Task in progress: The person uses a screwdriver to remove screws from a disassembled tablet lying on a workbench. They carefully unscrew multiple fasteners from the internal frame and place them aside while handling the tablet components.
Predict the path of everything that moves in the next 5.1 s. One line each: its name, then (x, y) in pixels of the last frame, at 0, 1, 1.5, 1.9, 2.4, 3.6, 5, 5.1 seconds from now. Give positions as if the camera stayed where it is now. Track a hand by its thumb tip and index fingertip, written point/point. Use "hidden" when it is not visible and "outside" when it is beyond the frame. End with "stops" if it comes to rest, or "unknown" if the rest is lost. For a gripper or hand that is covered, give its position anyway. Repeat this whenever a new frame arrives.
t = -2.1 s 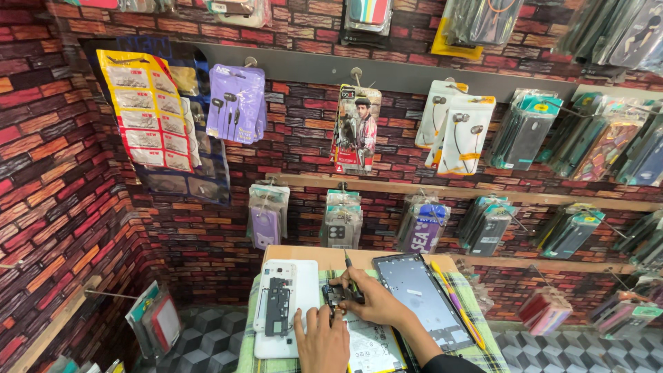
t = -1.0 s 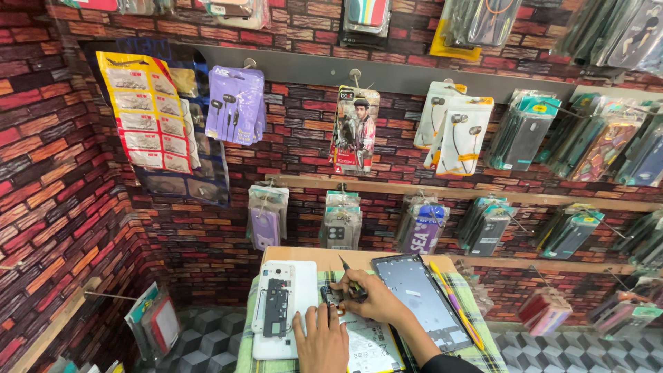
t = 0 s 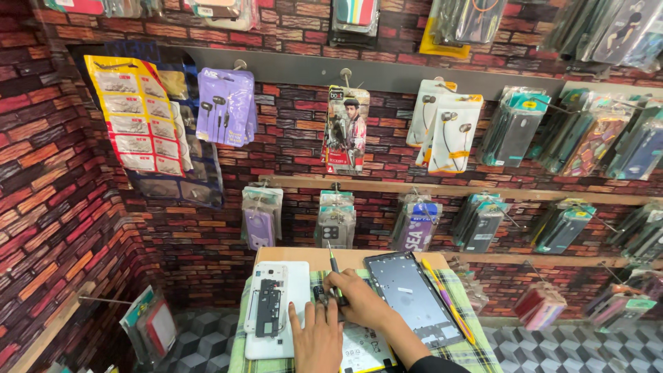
black screwdriver: (336, 271) (390, 267) (415, 254) (407, 260) (404, 260) (384, 271) stops
right hand: (337, 303)/(329, 290) (380, 264)/(371, 243) (416, 242)/(400, 251) (396, 249)/(397, 262) (395, 250)/(396, 262) (379, 256)/(378, 274) stops

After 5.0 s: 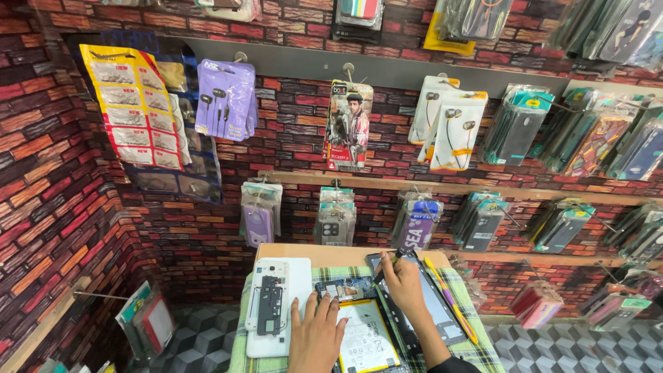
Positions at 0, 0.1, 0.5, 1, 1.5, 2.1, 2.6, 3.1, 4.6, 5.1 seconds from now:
left hand: (345, 321)/(333, 300) (345, 321)/(333, 300) (346, 320)/(334, 301) (345, 321)/(333, 301) (346, 321)/(334, 301) (373, 314)/(361, 299) (369, 313)/(359, 289) (367, 313)/(359, 293) (361, 302)/(357, 299) (359, 303)/(355, 301)

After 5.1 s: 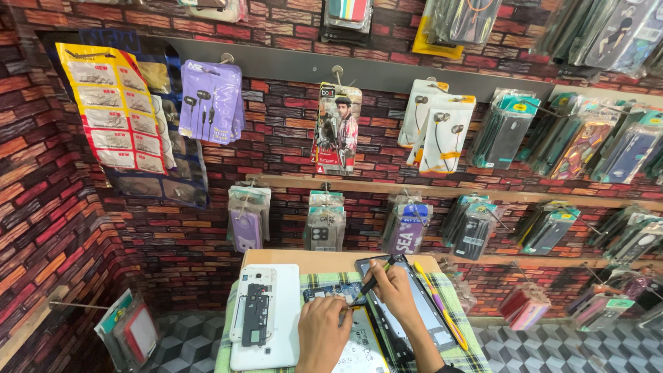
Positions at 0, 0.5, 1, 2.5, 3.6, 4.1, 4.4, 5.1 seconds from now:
black screwdriver: (373, 282) (371, 283) (372, 280) (363, 276) (367, 262) (373, 265) (371, 262) (379, 257)
right hand: (375, 262)/(367, 283) (373, 262)/(366, 284) (370, 262)/(367, 280) (367, 275)/(365, 253) (357, 284)/(369, 254) (351, 286)/(372, 254) (352, 285)/(370, 252) (371, 269)/(387, 243)

